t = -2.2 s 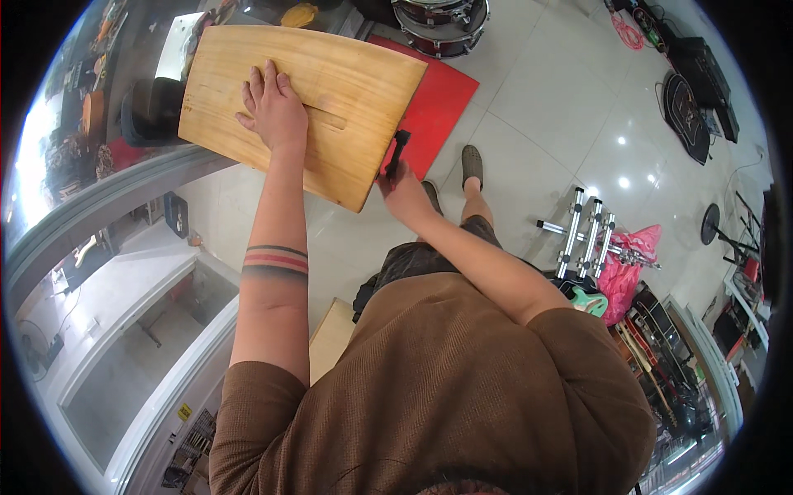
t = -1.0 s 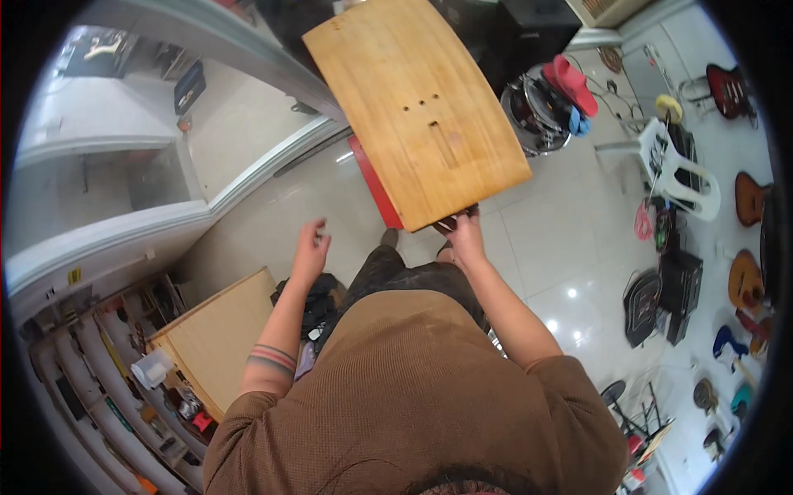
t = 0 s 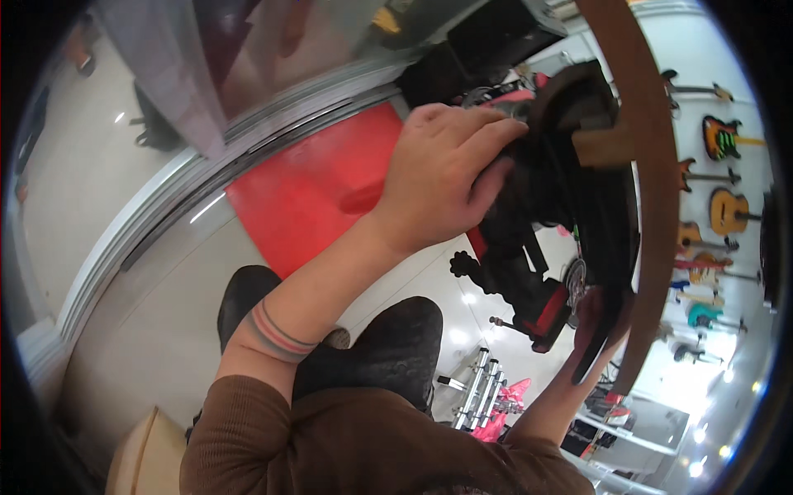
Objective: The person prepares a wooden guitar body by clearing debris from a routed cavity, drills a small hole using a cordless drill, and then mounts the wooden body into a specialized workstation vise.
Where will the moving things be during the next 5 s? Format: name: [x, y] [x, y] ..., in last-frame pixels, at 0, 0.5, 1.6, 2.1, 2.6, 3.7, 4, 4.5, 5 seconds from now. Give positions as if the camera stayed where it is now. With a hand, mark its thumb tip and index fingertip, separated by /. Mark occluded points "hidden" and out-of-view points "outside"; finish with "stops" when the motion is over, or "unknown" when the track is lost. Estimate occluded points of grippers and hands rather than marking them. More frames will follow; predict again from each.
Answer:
black vise crank handle: [600, 337] [604, 331] [579, 280] [579, 280] [576, 265] [576, 221] [564, 223] [549, 232] [566, 267]
left hand: [497, 161]/[519, 129] [546, 143]/[549, 95] [570, 74]/[573, 42] [517, 74]/[525, 32] [583, 90]/[584, 52] outside outside outside [558, 58]/[601, 23]
right hand: [628, 291]/[613, 286] [639, 278]/[616, 278] [638, 270]/[617, 267] [597, 284]/[569, 264] [575, 348]/[587, 290] [561, 247]/[586, 231] [542, 260]/[562, 244] [526, 279]/[526, 279] [544, 342]/[536, 330]

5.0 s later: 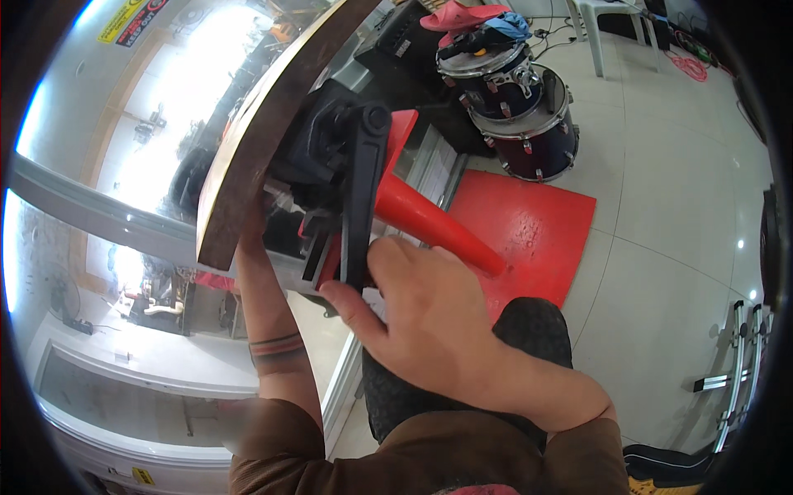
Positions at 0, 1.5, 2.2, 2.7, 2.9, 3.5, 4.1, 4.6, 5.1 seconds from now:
black vise crank handle: [363, 198] [273, 219] [311, 138] [320, 128] [314, 129] [295, 107] outside [244, 180] [357, 68]
left hand: [261, 164]/[238, 138] [289, 160]/[275, 140] [291, 166]/[249, 131] [348, 162]/[357, 148] [350, 162]/[361, 150] [327, 167]/[344, 167] [315, 167]/[337, 170] [321, 162]/[345, 166] [326, 154]/[345, 166]
right hand: [341, 294]/[384, 283] [271, 244]/[260, 167] [200, 123]/[293, 29] [199, 97]/[297, 21] [183, 89]/[267, 16] outside/[136, 40] unknown

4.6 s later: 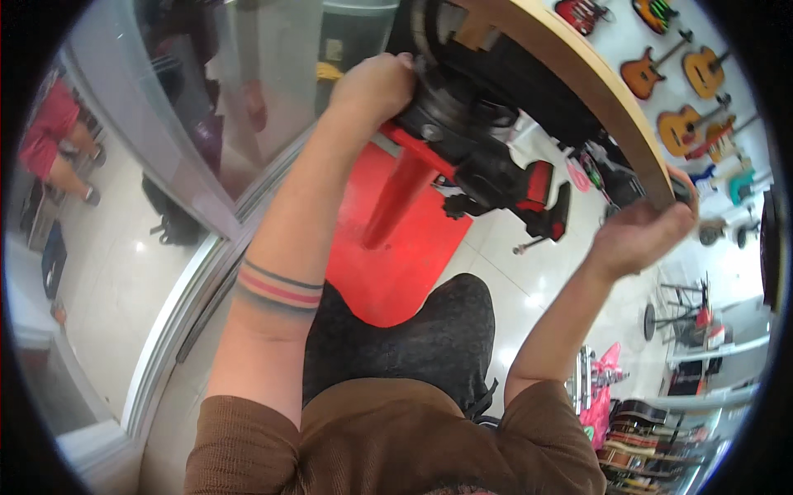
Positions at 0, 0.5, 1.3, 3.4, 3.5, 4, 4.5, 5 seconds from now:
wooden board with slot and holes: [582, 68] [582, 68] [582, 68] [582, 68] [586, 40] [472, 14] [468, 11] [506, 38]
black vise crank handle: [675, 189] [654, 162] [659, 163] [600, 149] hidden hidden hidden hidden
left hand: [404, 58]/[395, 77] [385, 51]/[365, 72] [354, 62]/[349, 68] [282, 12]/[296, 12] outside outside outside outside
right hand: [690, 212]/[677, 177] [609, 156]/[626, 152] [644, 180]/[660, 172] [614, 141]/[610, 115] [629, 149]/[640, 111] [599, 125]/[615, 95] [598, 117]/[617, 94] [650, 174]/[645, 155]

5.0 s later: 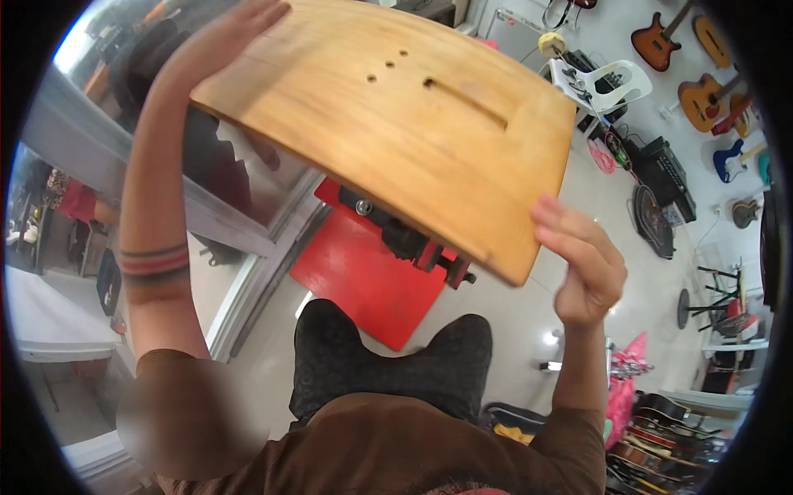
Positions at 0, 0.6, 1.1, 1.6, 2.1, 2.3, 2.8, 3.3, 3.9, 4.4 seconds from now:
wooden board with slot and holes: [403, 118] [360, 110] [370, 105] [373, 104] [375, 74] stops
left hand: [285, 16]/[282, 4] [451, 150]/[426, 92] [392, 198]/[353, 212] [377, 224]/[399, 252] [349, 188]/[304, 224] [280, 73]/[222, 68] outside [305, 21]/[268, 16] [436, 147]/[365, 114] [424, 133]/[347, 118]
right hand: [566, 229]/[556, 213] [499, 88]/[506, 107] [490, 96]/[496, 125] [489, 98]/[488, 132] [471, 80]/[456, 66] [360, 3]/outside [513, 224]/[426, 186] [495, 176]/[418, 135] [461, 108]/[417, 67] [468, 123]/[430, 84]

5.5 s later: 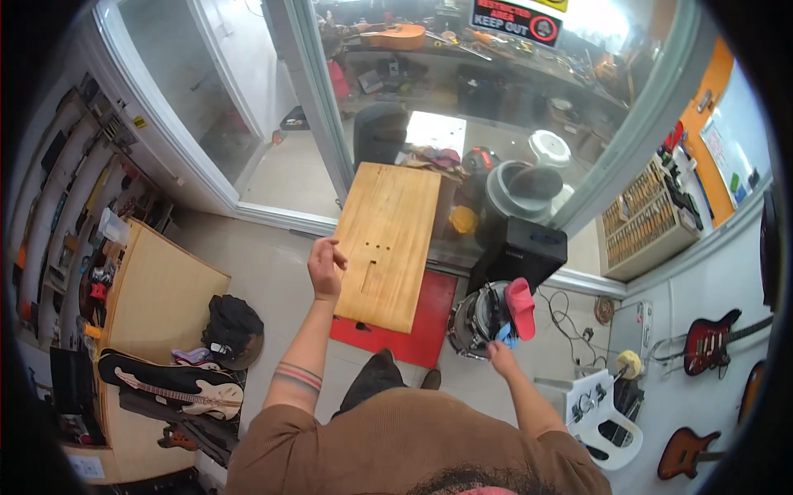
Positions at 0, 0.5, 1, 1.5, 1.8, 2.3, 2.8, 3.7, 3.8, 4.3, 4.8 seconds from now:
wooden board with slot and holes: [384, 244] [381, 242] [387, 249] [385, 251] [382, 255] [387, 258] [383, 257] [400, 240] [407, 234] [404, 235] [392, 245]
black vise crank handle: hidden hidden hidden hidden hidden hidden hidden [391, 319] [394, 313] [390, 327] [382, 336]
left hand: [332, 244]/[340, 243] [356, 268]/[359, 265] [338, 283]/[332, 292] [334, 280]/[334, 298] [316, 315]/[325, 320] [331, 329]/[344, 325] [329, 329]/[341, 326] [385, 328]/[382, 325] [388, 323]/[381, 317] [394, 327]/[394, 331] [395, 336]/[390, 341]
right hand: [490, 347]/[488, 349] [434, 203]/[431, 190] [404, 173]/[413, 175] [406, 168]/[416, 179] [396, 167]/[406, 173] [395, 163]/[409, 177] [393, 167]/[403, 177] [421, 172]/[425, 159] [426, 174]/[429, 160] [419, 177]/[423, 163] [415, 183]/[418, 168]

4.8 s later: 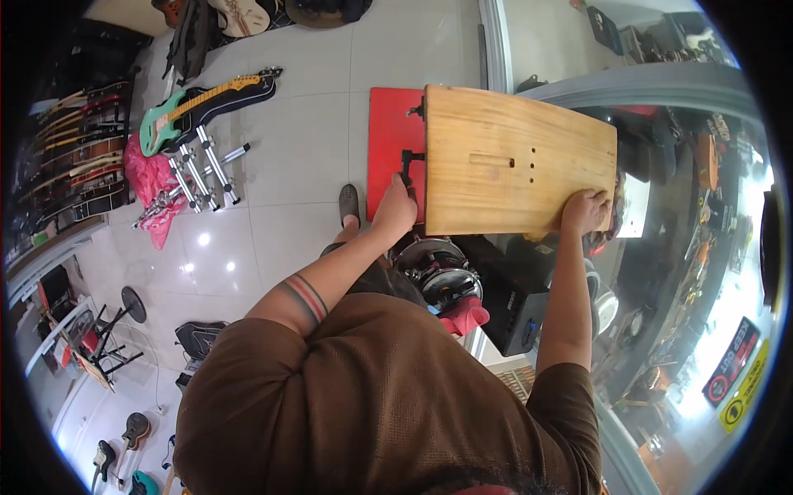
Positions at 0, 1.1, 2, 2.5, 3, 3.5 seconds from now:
black vise crank handle: [406, 173] [406, 170] [396, 159] [400, 169] [404, 179] [409, 190]
left hand: [410, 191]/[401, 184] [407, 179]/[406, 160] [386, 145]/[399, 155] [391, 143]/[413, 144] [396, 148]/[413, 152] [368, 99]/[365, 96]
right hand: [594, 191]/[607, 191] [584, 182]/[601, 184] [578, 179]/[597, 181] [574, 178]/[594, 180] [573, 179]/[593, 180] [459, 202]/[481, 175]

